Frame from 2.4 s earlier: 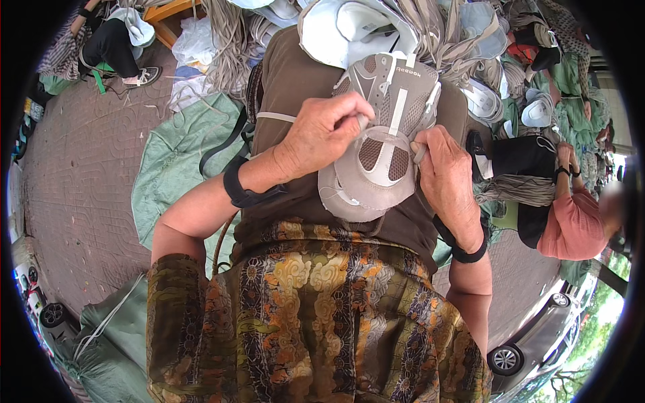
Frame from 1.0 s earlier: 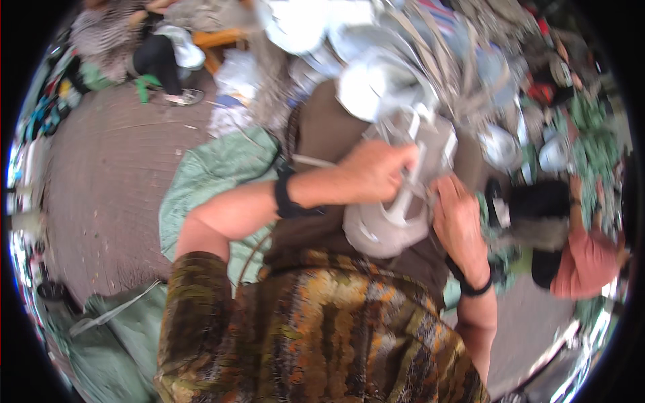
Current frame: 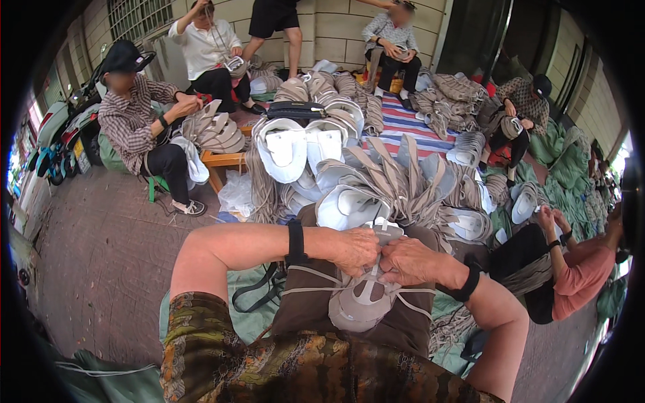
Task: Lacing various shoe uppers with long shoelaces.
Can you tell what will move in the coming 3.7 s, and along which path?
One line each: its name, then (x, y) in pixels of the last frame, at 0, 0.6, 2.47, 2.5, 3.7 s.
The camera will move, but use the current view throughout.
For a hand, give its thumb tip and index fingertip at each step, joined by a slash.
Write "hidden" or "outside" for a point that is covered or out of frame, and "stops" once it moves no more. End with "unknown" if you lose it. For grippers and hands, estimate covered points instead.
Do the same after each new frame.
left hand: (352, 274)/(355, 264) (354, 274)/(357, 266) (361, 266)/(360, 263) (362, 265)/(360, 261) (382, 233)/(383, 242)
right hand: (388, 277)/(392, 267) (391, 287)/(393, 274) (388, 253)/(389, 255) (387, 253)/(388, 254) (387, 239)/(388, 240)

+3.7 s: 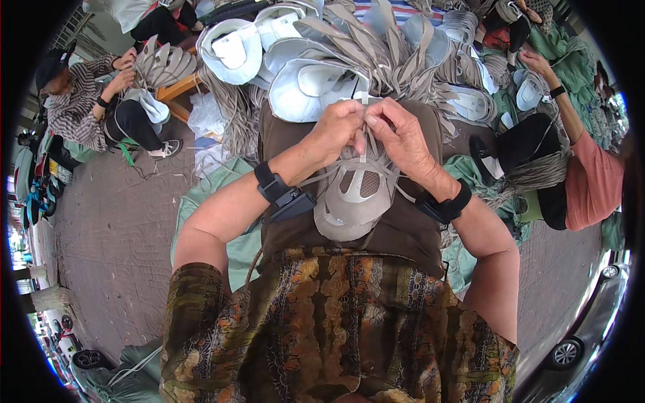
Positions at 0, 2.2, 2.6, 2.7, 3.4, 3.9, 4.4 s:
long flat taupe shoelace: (363, 163) (364, 139) (361, 105) (350, 102) (334, 174) (377, 142) (360, 107)
right hand: (372, 117)/(374, 118) (384, 119)/(347, 119) (374, 107)/(367, 129) (358, 111)/(354, 133) (301, 117)/(323, 130) (354, 85)/(369, 103) (355, 113)/(364, 124)

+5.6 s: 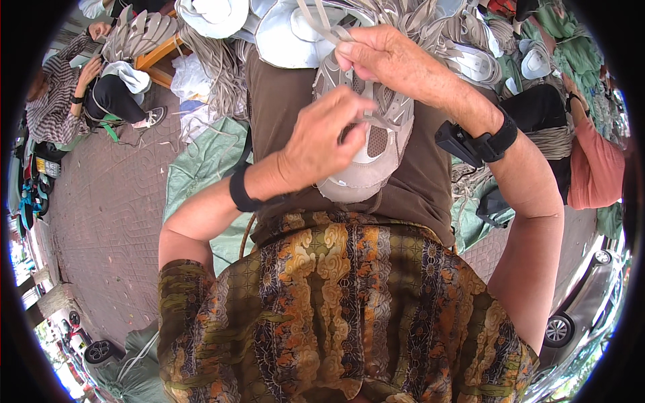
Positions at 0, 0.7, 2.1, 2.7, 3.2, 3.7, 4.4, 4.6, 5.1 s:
long flat taupe shoelace: (375, 117) (350, 48) (372, 75) (369, 57) (377, 57) (362, 95) (365, 102) stops
left hand: (363, 127)/(371, 112) (380, 123)/(379, 118) (390, 175)/(394, 168) (394, 164)/(399, 162) (371, 69)/(380, 58) (306, 43)/(321, 55) (132, 101)/(138, 95) (157, 120)/(158, 117) (331, 111)/(340, 89)
right hand: (333, 52)/(343, 69) (346, 60)/(357, 76) (294, 27)/(303, 17) outside unknown

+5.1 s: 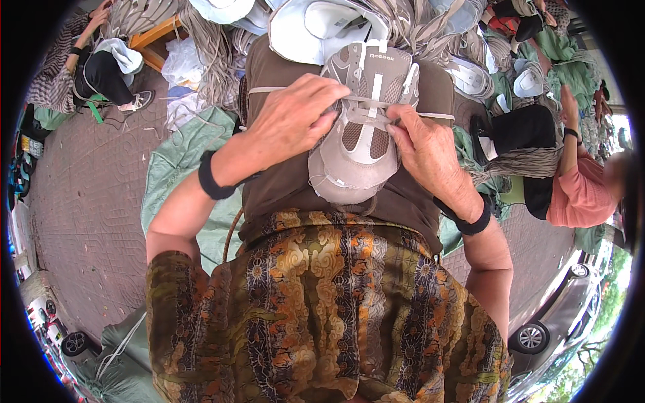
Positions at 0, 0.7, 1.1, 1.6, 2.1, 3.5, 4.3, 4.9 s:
left hand: (334, 110)/(348, 89) (345, 78)/(333, 76) (339, 81)/(327, 89) (345, 91)/(342, 94) (356, 86)/(352, 90) (343, 104)/(351, 102) (317, 93)/(320, 84) (311, 103)/(314, 87)
right hand: (393, 128)/(396, 118) (390, 127)/(392, 116) (390, 129)/(388, 116) (405, 121)/(402, 111) (389, 128)/(389, 121) (387, 94)/(387, 93) (397, 108)/(398, 95) (434, 112)/(434, 107)

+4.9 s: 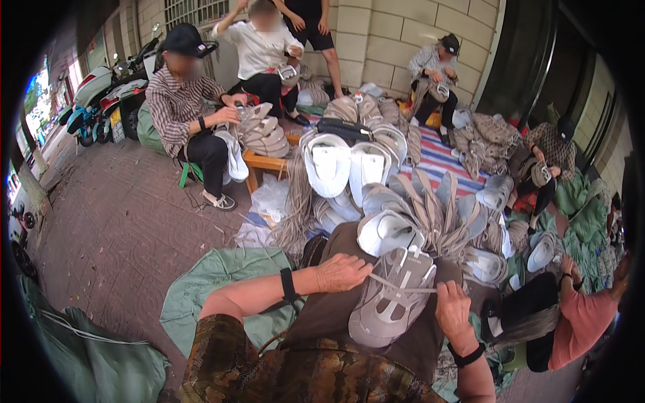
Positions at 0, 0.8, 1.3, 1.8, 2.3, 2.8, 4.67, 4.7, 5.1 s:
left hand: (361, 277)/(367, 267) (295, 254)/(294, 251) (206, 247)/(206, 248) (163, 249)/(163, 249) (157, 261)/(158, 263) (150, 276)/(150, 276) (384, 279)/(388, 276) (383, 278)/(388, 276) (387, 273)/(391, 274)
right hand: (441, 295)/(441, 291) (485, 316)/(485, 313) (520, 369)/(520, 368) (533, 399)/(537, 396) (533, 353)/(530, 357) (446, 306)/(446, 306) (425, 296)/(424, 292) stops

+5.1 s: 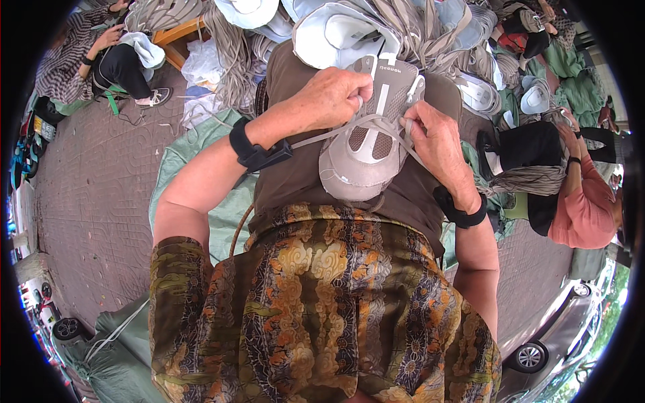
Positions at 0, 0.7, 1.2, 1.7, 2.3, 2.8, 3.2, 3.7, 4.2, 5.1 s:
taupe mesh shoe upper: (370, 129) (370, 135) (369, 132) (377, 135) (374, 137) (383, 132) stops
long flat taupe shoelace: (372, 121) (373, 122) (375, 123) (384, 133) (372, 127) (375, 139) (390, 127) (379, 115) (391, 119) (378, 113)
left hand: (354, 96)/(361, 96) (372, 100)/(382, 90) (351, 101)/(355, 95) (359, 116)/(361, 112) (353, 103)/(344, 103) (406, 204)/(400, 201) (447, 259)/(440, 257) (431, 51)/(429, 45) (373, 101)/(364, 97) (342, 88)/(338, 86)
right hand: (414, 124)/(412, 116) (404, 110)/(399, 97) (415, 134)/(412, 114) (415, 136)/(416, 127) (387, 101)/(388, 102) (265, 61)/(270, 81) (316, 33)/(313, 30) (404, 174)/(408, 159) (464, 134)/(464, 128) (480, 128)/(473, 135)

